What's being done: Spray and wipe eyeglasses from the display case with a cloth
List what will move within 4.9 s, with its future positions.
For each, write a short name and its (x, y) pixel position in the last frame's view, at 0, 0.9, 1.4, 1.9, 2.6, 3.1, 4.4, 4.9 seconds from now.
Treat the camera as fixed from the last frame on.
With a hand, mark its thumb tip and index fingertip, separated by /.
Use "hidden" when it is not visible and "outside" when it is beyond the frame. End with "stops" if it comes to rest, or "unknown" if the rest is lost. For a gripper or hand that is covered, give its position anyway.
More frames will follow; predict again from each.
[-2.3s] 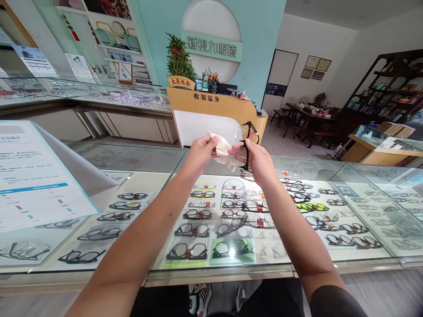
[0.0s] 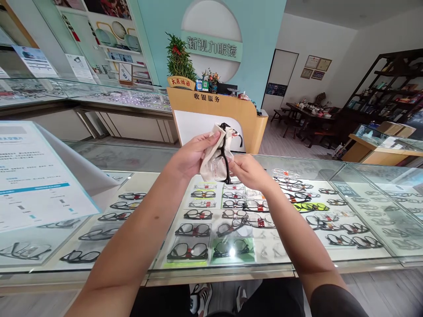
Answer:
black-framed eyeglasses: (224, 153) (226, 151) (232, 151) (228, 156) (231, 152) (237, 151) (235, 152) (235, 155)
right hand: (223, 159)/(237, 173) (235, 152)/(236, 155) (229, 150)/(228, 158) (223, 155)/(224, 164) (229, 151)/(228, 162) (236, 146)/(234, 158) (234, 148)/(232, 162) (234, 152)/(235, 160)

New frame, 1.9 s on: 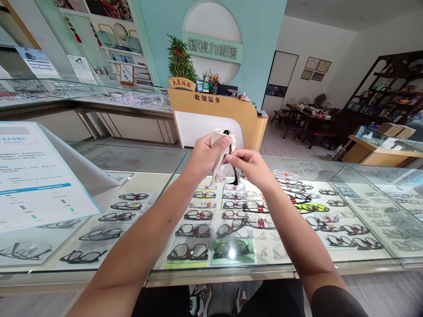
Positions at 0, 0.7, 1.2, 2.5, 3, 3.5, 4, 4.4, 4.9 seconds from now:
black-framed eyeglasses: (229, 157) (232, 153) (238, 152) (236, 153) (236, 156) (237, 155) (239, 156) (239, 159) (237, 156)
cream cleaning cloth: (220, 153) (218, 154) (224, 153) (224, 153) (219, 156) (224, 154) (227, 156) (227, 160) (223, 155)
left hand: (233, 137)/(223, 148) (236, 138)/(223, 146) (237, 148)/(230, 145) (240, 153)/(231, 147) (229, 138)/(223, 150) (243, 156)/(232, 149) (239, 164)/(231, 159) (239, 168)/(234, 159) (238, 160)/(232, 150)
right hand: (224, 156)/(225, 165) (230, 152)/(228, 162) (237, 147)/(235, 159) (235, 149)/(233, 163) (235, 152)/(236, 161) (233, 146)/(232, 166) (227, 150)/(234, 170) (229, 155)/(233, 172) (236, 157)/(234, 167)

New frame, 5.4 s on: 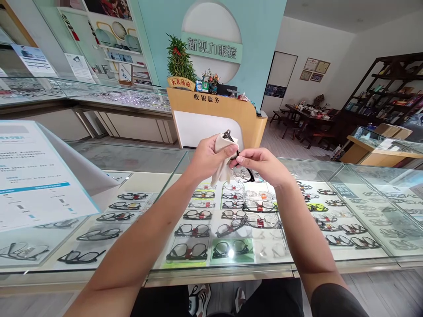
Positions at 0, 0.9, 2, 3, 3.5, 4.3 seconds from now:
black-framed eyeglasses: (238, 156) (246, 144) (245, 139) (246, 138) (245, 139) (238, 140)
cream cleaning cloth: (224, 155) (231, 164) (233, 164) (235, 160) (233, 160) (231, 165)
left hand: (243, 149)/(230, 151) (233, 139)/(238, 154) (244, 153)/(243, 156) (251, 160)/(244, 147) (248, 150)/(243, 147) (241, 148)/(239, 149)
right hand: (234, 159)/(233, 166) (247, 140)/(244, 145) (247, 138)/(243, 141) (247, 138)/(243, 141) (244, 140)/(240, 143) (229, 152)/(232, 146)

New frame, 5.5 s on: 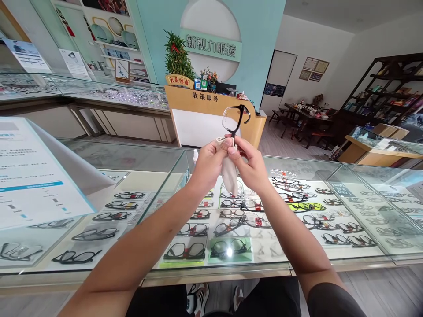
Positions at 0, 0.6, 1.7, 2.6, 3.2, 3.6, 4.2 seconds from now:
black-framed eyeglasses: (233, 135) (241, 137) (243, 137) (255, 131) (246, 136) (248, 141) (246, 142)
cream cleaning cloth: (229, 166) (227, 158) (224, 157) (212, 159) (203, 191) (201, 194) (201, 194)
left hand: (234, 137)/(232, 148) (243, 147)/(240, 143) (241, 146)/(238, 145) (227, 150)/(221, 156) (217, 194)/(215, 187) (222, 143)/(216, 122) (238, 155)/(227, 121)
right hand: (228, 149)/(221, 137) (241, 138)/(231, 146) (239, 140)/(230, 159) (260, 130)/(250, 137) (251, 137)/(247, 150) (252, 142)/(249, 155) (255, 145)/(253, 147)

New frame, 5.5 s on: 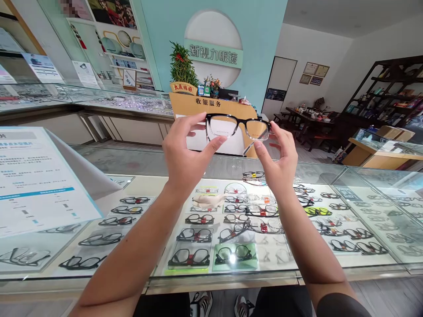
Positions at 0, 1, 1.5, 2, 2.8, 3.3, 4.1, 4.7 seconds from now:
black-framed eyeglasses: (238, 127) (241, 133) (245, 132) (244, 133) (244, 136) (243, 136) (241, 130) (242, 134)
left hand: (226, 138)/(208, 116) (228, 138)/(215, 123) (228, 139)/(218, 122) (230, 141)/(219, 123) (235, 146)/(219, 127) (237, 148)/(217, 127) (224, 139)/(213, 123) (232, 143)/(216, 127)
right hand: (257, 143)/(267, 120) (255, 143)/(266, 126) (256, 144)/(272, 126) (256, 145)/(272, 127) (260, 146)/(268, 131) stops

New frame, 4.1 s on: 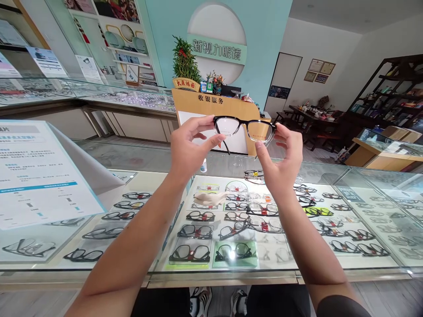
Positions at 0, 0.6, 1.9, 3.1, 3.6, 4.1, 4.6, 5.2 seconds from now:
left hand: (226, 137)/(216, 120) (235, 140)/(218, 123) (235, 142)/(220, 124) (236, 148)/(204, 120) (235, 145)/(204, 118) (231, 142)/(205, 115) (233, 144)/(202, 112) (232, 143)/(203, 118)
right hand: (259, 144)/(273, 125) (264, 144)/(272, 127) (264, 145)/(271, 130) (251, 149)/(269, 122) (250, 150)/(270, 120) (250, 152)/(269, 122) (267, 148)/(275, 127) (274, 137)/(270, 133)

